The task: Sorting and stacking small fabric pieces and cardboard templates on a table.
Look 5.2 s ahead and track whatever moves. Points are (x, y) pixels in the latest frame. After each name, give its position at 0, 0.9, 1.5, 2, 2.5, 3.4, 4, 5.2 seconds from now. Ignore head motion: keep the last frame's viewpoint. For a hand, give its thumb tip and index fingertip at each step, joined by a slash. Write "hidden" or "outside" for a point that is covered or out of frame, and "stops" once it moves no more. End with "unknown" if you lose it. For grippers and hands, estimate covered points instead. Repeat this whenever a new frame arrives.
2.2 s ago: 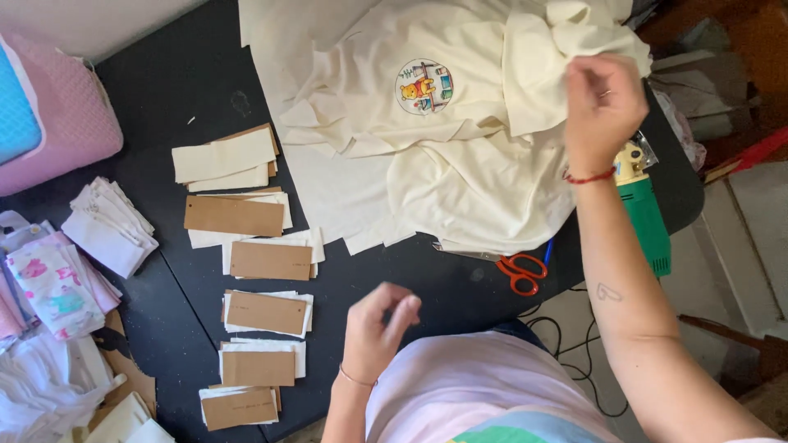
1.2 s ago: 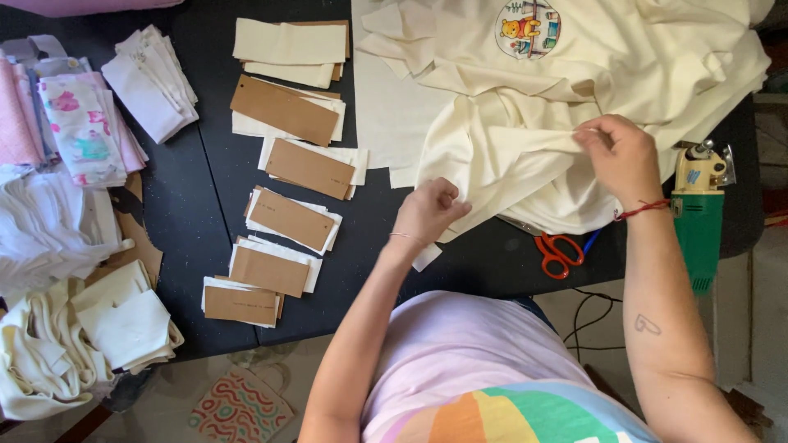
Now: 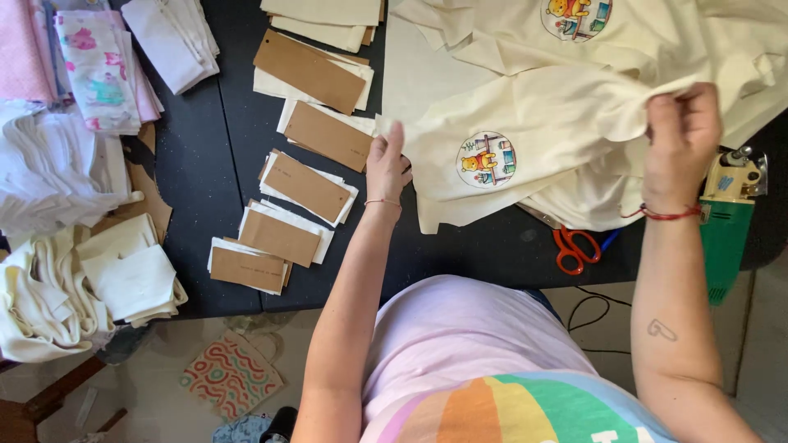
cream garment panel with bear print: (517, 148) (552, 144) (552, 127) (532, 216) (524, 195) (492, 198) stops
wide folded cream fabric strip: (129, 271) (129, 271) (129, 271) (129, 271) (129, 271) (129, 271) (129, 271) (76, 304)
left hand: (406, 126)/(401, 136) (418, 104)/(411, 110) (416, 87)/(387, 73) (384, 266)/(382, 268) (377, 239)/(378, 231) (335, 270)/(329, 251) (146, 321)/(102, 310) outside
right hand: (660, 93)/(671, 93) (734, 127)/(756, 113) (765, 64)/(771, 62) (737, 248)/(724, 248) (639, 147)/(653, 135) (456, 238)/(450, 226) (219, 282)/(213, 273) (120, 283)/(121, 264)

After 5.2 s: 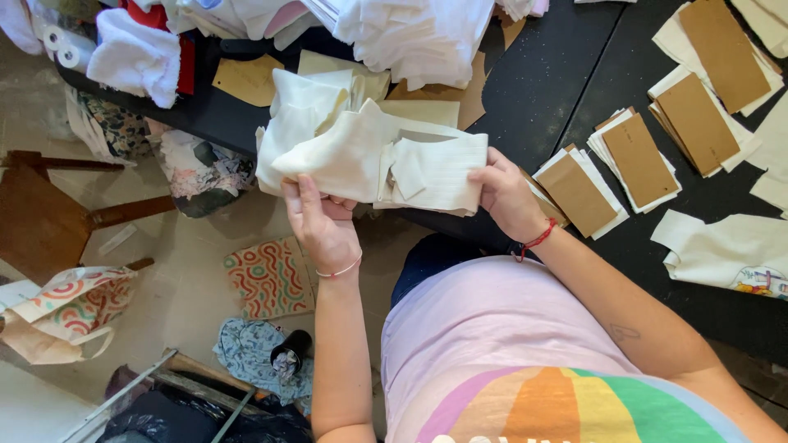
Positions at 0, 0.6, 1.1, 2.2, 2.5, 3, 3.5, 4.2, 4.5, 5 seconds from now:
wide folded cream fabric strip: (431, 172) (746, 230) outside outside outside outside outside stops
small folded cream fabric piece: (332, 154) (613, 194) (756, 261) outside outside hidden hidden hidden hidden hidden
stack of grey fabric pieces: hidden (702, 188) outside outside outside outside outside outside outside outside
left hand: (297, 175)/(306, 171) (602, 216)/(604, 190) (714, 284)/(703, 261) (777, 272)/(760, 259) (767, 278)/(775, 239) outside outside outside outside outside
right hand: (466, 172)/(461, 152) (786, 248)/outside outside outside outside outside outside outside outside outside

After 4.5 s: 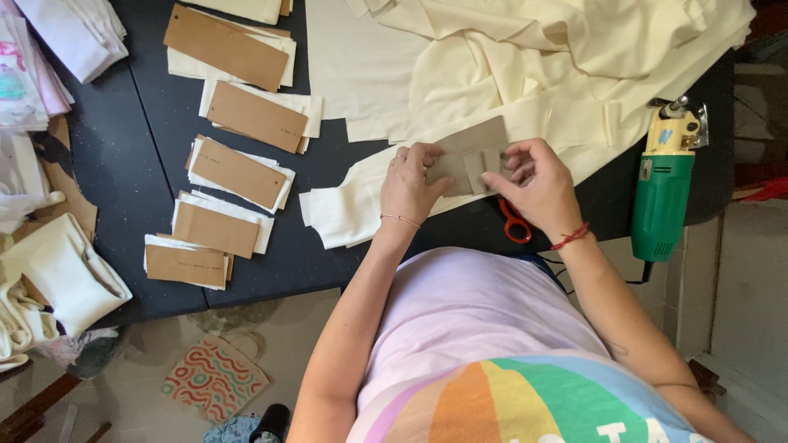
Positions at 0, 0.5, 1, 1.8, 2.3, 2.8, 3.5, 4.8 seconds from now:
stack of grey fabric pieces: (470, 156) (469, 156) (477, 152) (475, 45) outside (404, 5) (380, 165) (393, 197)
single grey fabric piece: hidden hidden hidden (466, 149) (458, 152) (457, 151) (463, 150) (451, 162)
left hand: (449, 186)/(436, 155) (457, 185)/(439, 157) (466, 162)/(450, 140) (421, 168)/(429, 159) (421, 168)/(428, 160) (421, 168)/(430, 157) (358, 147)/(371, 129) (345, 176)/(391, 163)
right hand: (484, 177)/(510, 154) (509, 164)/(517, 146) (482, 171)/(491, 153) (476, 42)/(487, 22) outside (411, 13)/outside (483, 150)/(502, 120) (406, 210)/(405, 206)

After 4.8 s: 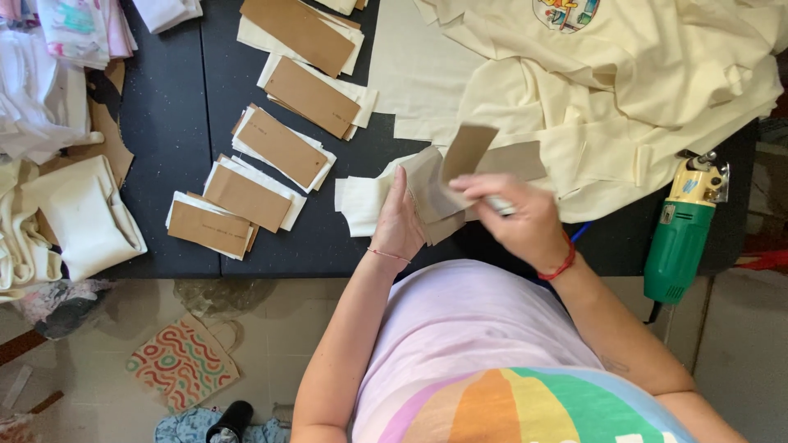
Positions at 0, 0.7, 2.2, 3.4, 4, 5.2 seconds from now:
stack of grey fabric pieces: (431, 194) (392, 209) (161, 112) stops
brown cardboard template with writing: (209, 228) (209, 228) (209, 228) (108, 198) (109, 188) (109, 188)
brown cardboard template: hidden hidden hidden hidden (230, 227) (121, 174)
stack of small white fabric rectangles: (192, 201) (192, 201) (192, 201) (203, 224) (247, 216) (191, 230)
left hand: (400, 163)/(438, 161) (376, 192)/(399, 176) (146, 188)/(125, 180) (40, 208)/(19, 207) (194, 229)/(166, 224) (146, 224)/(124, 216)
right hand: (458, 202)/(460, 197) (524, 165)/(539, 155) (250, 243)/(242, 229) (211, 249)/(211, 236) (219, 226)/(203, 225) (149, 237)/(142, 219)

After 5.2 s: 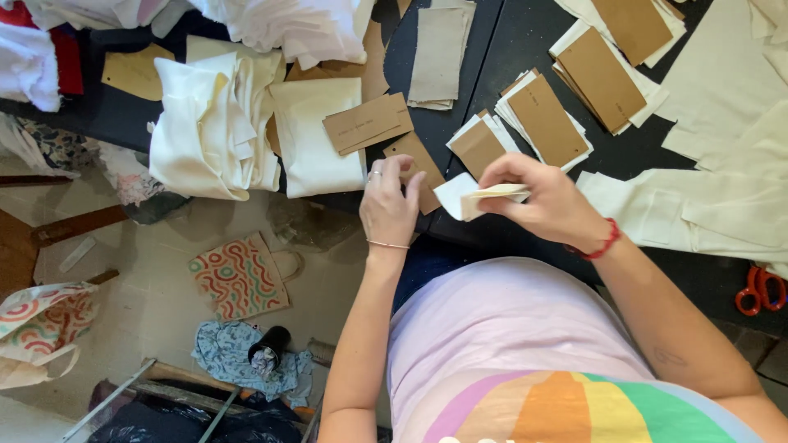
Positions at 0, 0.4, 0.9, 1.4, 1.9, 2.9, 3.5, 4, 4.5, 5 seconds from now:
small folded cream fabric piece: (653, 209) (653, 209) (653, 209) (653, 209) (653, 209) (653, 209) (714, 215) outside (778, 228) (778, 228)
brown cardboard template: (419, 170) (434, 183) (410, 110) stops
stack of small white fabric rectangles: (478, 197) (600, 221) (775, 239) (761, 229) (753, 227) (781, 230) (786, 226) outside outside (784, 231)
left hand: (424, 176)/(409, 163) (426, 173)/(403, 154) (451, 141)/(449, 99) (613, 216)/(611, 182) (664, 217)/(665, 193) (643, 204)/(653, 187) (685, 218)/(669, 204) (769, 227)/(742, 212) (655, 216)/(660, 197) (627, 220)/(612, 204)
right hand: (479, 201)/(481, 182) (609, 221)/(616, 208) outside outside (777, 237)/outside outside (749, 238)/(765, 224) outside outside outside

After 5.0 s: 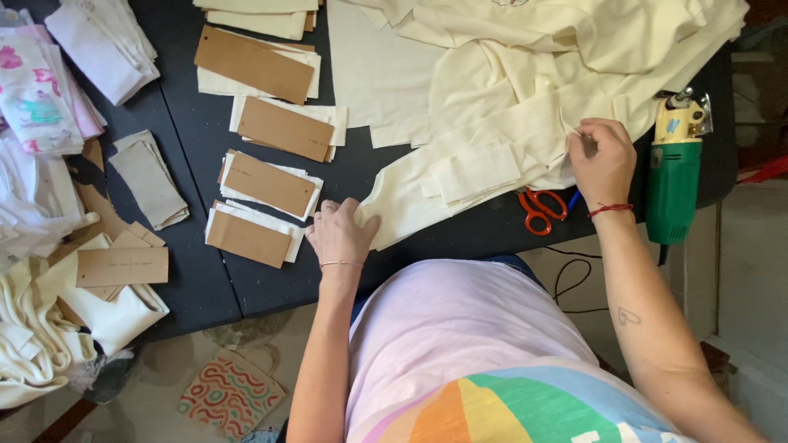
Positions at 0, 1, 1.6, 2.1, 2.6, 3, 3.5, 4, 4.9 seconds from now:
cream garment panel with bear print: (468, 160) (464, 161) (442, 176) (439, 171) (438, 169) (438, 166) (423, 173) stops
narrow folded cream fabric strip: (597, 111) (597, 111) (597, 111) (597, 111) (597, 111) (614, 116) (632, 109) (598, 121) (435, 189)
stack of small white fabric rectangles: (477, 174) (477, 174) (477, 174) (477, 174) (477, 174) (477, 174) (477, 174) (431, 176) (407, 191)
left hand: (376, 222)/(358, 215) (366, 235)/(354, 233) (342, 254)/(337, 238) (336, 242)/(333, 231) (339, 240)/(333, 233) (341, 238)/(333, 237) (391, 209)/(373, 189) (424, 207)/(418, 197) (420, 209)/(408, 181)
right hand: (572, 134)/(579, 132) (576, 148)/(574, 147) (512, 181)/(504, 190) (637, 114)/(649, 101) (595, 133)/(597, 128) (609, 127)/(626, 114) (653, 110)/(656, 99) (622, 116)/(623, 112) (516, 140)/(465, 157)

